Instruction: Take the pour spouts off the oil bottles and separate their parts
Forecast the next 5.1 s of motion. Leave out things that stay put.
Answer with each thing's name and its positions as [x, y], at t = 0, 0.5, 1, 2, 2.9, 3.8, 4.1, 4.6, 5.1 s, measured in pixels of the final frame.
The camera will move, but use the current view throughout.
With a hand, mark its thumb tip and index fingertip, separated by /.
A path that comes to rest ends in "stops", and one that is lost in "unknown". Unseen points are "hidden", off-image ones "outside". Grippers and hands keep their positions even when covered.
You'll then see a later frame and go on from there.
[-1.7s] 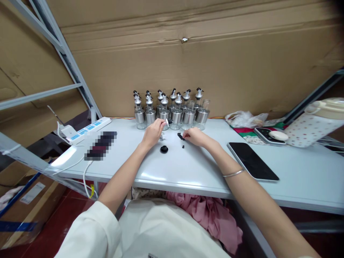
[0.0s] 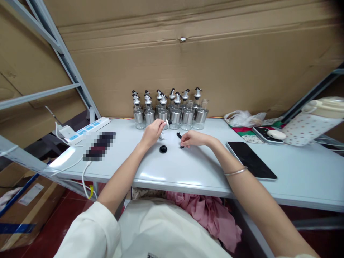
silver pour spout: [166, 124] [166, 124] [167, 124] [162, 124] [174, 129] [174, 128] [168, 129] [173, 130] [166, 131]
round black spout stopper: [169, 123] [170, 123] [170, 123] [167, 123] [177, 129] [173, 129] [171, 129] [170, 130] [169, 131]
left hand: [164, 124]/[165, 126] [165, 124]/[165, 127] [165, 124]/[165, 127] [160, 123]/[162, 126] [171, 130]/[172, 130] [171, 129]/[168, 135] [166, 123]/[163, 132] [170, 129]/[168, 134] [165, 126]/[158, 134]
right hand: [181, 146]/[183, 147] [178, 148]/[184, 147] [181, 147]/[187, 145] [180, 128]/[187, 135] [175, 127]/[179, 133] [176, 123]/[178, 132] [172, 126]/[176, 133] [176, 124]/[177, 137] [168, 132]/[174, 140]

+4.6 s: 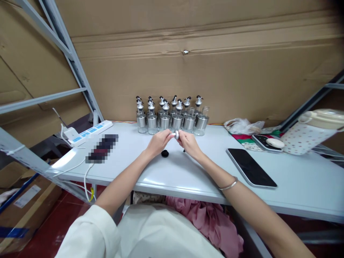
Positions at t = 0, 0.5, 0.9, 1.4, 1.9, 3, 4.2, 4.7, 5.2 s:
silver pour spout: [176, 135] [169, 136] [167, 135] [166, 132] [150, 127] [160, 138] hidden [159, 134] [159, 134]
round black spout stopper: [173, 135] [171, 136] [170, 136] [170, 133] [184, 129] [171, 153] stops
glass oil bottle with steel sleeve: [177, 123] [177, 123] [177, 123] [177, 123] [177, 123] [177, 123] [176, 123] [180, 120] [176, 134]
silver pour spout: [179, 106] [179, 106] [179, 106] [179, 106] [179, 106] [179, 106] [179, 106] [185, 97] [180, 105]
black spout flip lever: [180, 100] [180, 100] [180, 100] [180, 100] [180, 100] [180, 100] [181, 103] [189, 94] [181, 107]
left hand: [173, 134]/[170, 139] [168, 131]/[161, 138] [167, 131]/[160, 138] [167, 128]/[161, 135] [153, 122]/[149, 131] [164, 136]/[163, 136] [166, 124]/[167, 121] [182, 132]/[170, 118] [178, 146]/[184, 140]
right hand: [178, 130]/[179, 142] [171, 137]/[176, 145] [170, 139]/[174, 142] [171, 137]/[173, 137] [184, 130]/[180, 127] [174, 155]/[167, 148] [179, 104]/[178, 104] [180, 84]/[184, 99] [172, 88]/[179, 103]

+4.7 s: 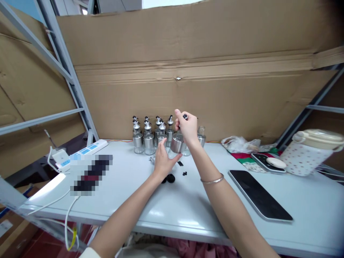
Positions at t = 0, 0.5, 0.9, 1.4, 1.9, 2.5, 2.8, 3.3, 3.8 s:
glass oil bottle with steel sleeve: [177, 143] [174, 159] [174, 161] [175, 160] [169, 152] [175, 146] stops
silver pour spout: [181, 120] [176, 128] [176, 129] [180, 127] hidden hidden hidden [171, 155] [170, 157]
black spout flip lever: [185, 117] [178, 130] [178, 129] [188, 120] [178, 130] [180, 131] [179, 133] [173, 147] [175, 157]
round black spout stopper: hidden hidden hidden [178, 131] hidden hidden hidden [171, 158] hidden
left hand: [181, 154]/[167, 139] [177, 172]/[183, 165] [168, 172]/[183, 166] [171, 171]/[184, 163] [172, 164]/[176, 159] [162, 150]/[162, 142] [164, 154]/[164, 145] [171, 161]/[170, 150] [169, 159]/[170, 158]
right hand: [176, 108]/[180, 121] [168, 113]/[176, 126] [173, 112]/[178, 125] [182, 108]/[178, 126] [166, 132]/[168, 132] [174, 132]/[175, 133] [175, 134]/[175, 133] [170, 148]/[169, 146] [169, 159]/[165, 151]

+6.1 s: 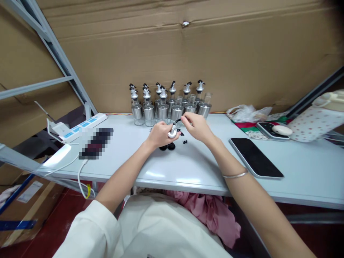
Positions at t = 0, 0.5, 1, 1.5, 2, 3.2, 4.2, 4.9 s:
black spout flip lever: [178, 120] [187, 132] [186, 132] [183, 133] [183, 133] hidden [184, 133] [184, 133]
small black spout tip: [174, 125] [173, 123] [172, 122] [169, 120] [170, 120] [171, 123] [178, 126] [182, 133]
left hand: [179, 133]/[171, 135] [178, 131]/[170, 134] [176, 130]/[169, 133] [174, 128]/[167, 130] [173, 129]/[167, 131] [178, 134]/[165, 138] [176, 136]/[171, 135] [175, 133]/[172, 131]
right hand: [182, 118]/[183, 124] [189, 131]/[190, 132] [187, 130]/[185, 129] [188, 131]/[181, 131] [185, 131]/[178, 132] [173, 126]/[170, 125] [177, 122]/[182, 130] [182, 134]/[182, 137]

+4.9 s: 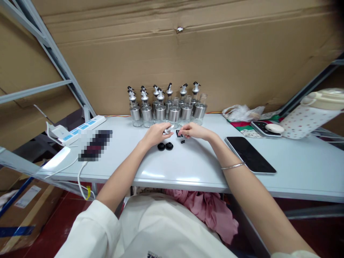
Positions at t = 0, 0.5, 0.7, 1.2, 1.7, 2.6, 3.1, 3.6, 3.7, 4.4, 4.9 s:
silver pour spout: [167, 130] [168, 130] [168, 130] [168, 131] [170, 128] [190, 149] [188, 140] [184, 136] [182, 136] [176, 130] [175, 124]
small black spout tip: [180, 133] [182, 139] [182, 140] [183, 142] stops
left hand: [172, 133]/[170, 132] [172, 133]/[169, 132] [172, 134]/[169, 132] [173, 134]/[169, 133] [177, 132]/[171, 131] [189, 150]/[203, 140] [189, 144]/[195, 136] [186, 139]/[189, 132] [184, 138]/[187, 130] [177, 130]/[175, 125] [175, 121]/[168, 129]
right hand: [179, 134]/[180, 137] [182, 139]/[184, 140] [181, 139]/[184, 141] [179, 144]/[183, 144] [176, 137]/[182, 139] [172, 127]/[172, 125] [170, 129]/[168, 131] [171, 128]/[170, 129] [170, 126]/[171, 130] [171, 119]/[178, 129] [178, 115]/[182, 131]

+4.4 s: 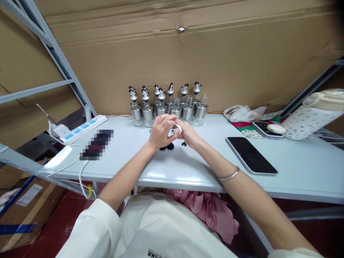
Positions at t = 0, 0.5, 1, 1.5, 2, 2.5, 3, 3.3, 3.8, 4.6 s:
silver pour spout: [177, 130] [176, 123] [166, 122] [155, 118] [157, 128] [159, 130] [161, 132] stops
round black spout stopper: hidden [178, 125] [168, 123] [191, 109] [177, 119] [171, 132] [168, 141] [166, 142] stops
left hand: [178, 130]/[176, 125] [176, 121]/[169, 129] [166, 118]/[159, 125] [154, 113]/[149, 122] [155, 122]/[157, 124] [163, 130]/[163, 129] [162, 136]/[164, 130] [166, 137]/[167, 132] [165, 134]/[166, 131] [161, 117]/[157, 104]
right hand: [172, 119]/[179, 129] [180, 115]/[183, 131] [170, 125]/[171, 129] [191, 115]/[185, 108] [181, 122]/[177, 118] [175, 134]/[171, 131] [168, 144]/[168, 141] [165, 147]/[163, 141] [164, 147]/[163, 141] [173, 130]/[173, 121]

